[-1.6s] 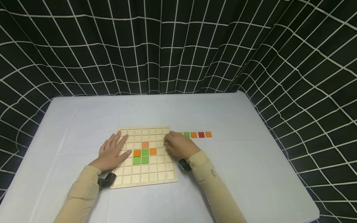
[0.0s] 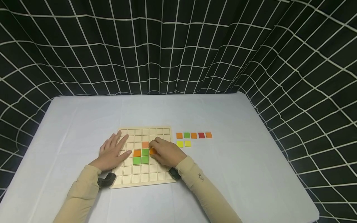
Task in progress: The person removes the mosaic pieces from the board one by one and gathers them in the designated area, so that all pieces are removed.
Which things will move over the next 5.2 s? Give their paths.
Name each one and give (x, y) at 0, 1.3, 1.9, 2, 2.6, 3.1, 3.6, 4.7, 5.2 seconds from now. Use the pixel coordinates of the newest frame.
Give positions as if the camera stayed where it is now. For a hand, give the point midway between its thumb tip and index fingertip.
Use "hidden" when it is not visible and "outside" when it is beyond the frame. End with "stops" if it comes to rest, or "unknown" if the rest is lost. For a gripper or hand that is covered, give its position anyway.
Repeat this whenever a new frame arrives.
orange square tile: (152, 151) (195, 143) stops
right hand: (154, 152) (197, 145) (197, 144) (196, 142) (163, 143) (148, 145) (147, 145) (148, 143) (179, 139)

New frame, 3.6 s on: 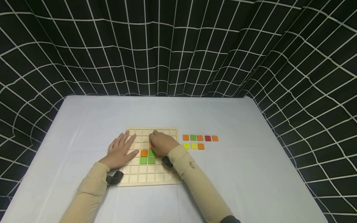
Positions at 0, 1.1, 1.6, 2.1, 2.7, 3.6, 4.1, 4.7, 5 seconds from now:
pale orange square tile: (151, 146) hidden hidden (207, 146) stops
right hand: (155, 145) (156, 143) (186, 141) (209, 148) (210, 148) (162, 152) (155, 153) (152, 153) (152, 153)

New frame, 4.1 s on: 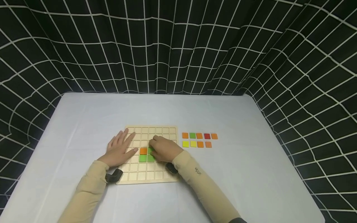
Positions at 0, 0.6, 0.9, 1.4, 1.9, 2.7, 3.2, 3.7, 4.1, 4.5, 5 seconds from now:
green square tile: (151, 151) (150, 151) (150, 150) (176, 148) (187, 151) stops
green square tile: (151, 159) (151, 159) (151, 159) (151, 159) (151, 159) (151, 159) (150, 158) (150, 159) (150, 159) (152, 157) (190, 154)
right hand: (154, 151) (151, 151) (151, 151) (176, 150) (189, 156) (168, 157) (154, 158) (152, 161) (151, 162) (157, 160) (191, 157)

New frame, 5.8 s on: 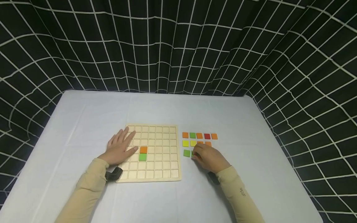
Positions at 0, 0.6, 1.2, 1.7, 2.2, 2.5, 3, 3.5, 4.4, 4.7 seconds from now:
orange square tile: (143, 150) (143, 150) (142, 149) (142, 150) (142, 151) (143, 151) (158, 150) (203, 153) stops
right hand: (196, 157) (159, 151) (146, 148) (143, 151) (143, 152) (143, 152) (161, 151) (206, 157) (177, 160) (153, 160)

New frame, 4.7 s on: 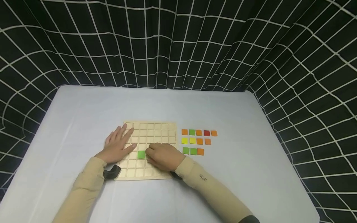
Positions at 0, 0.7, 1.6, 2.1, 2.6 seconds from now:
green square tile: (141, 154) (139, 156) (174, 148) (205, 149) (210, 153)
right hand: (152, 158) (144, 156) (176, 150) (209, 153) (214, 157)

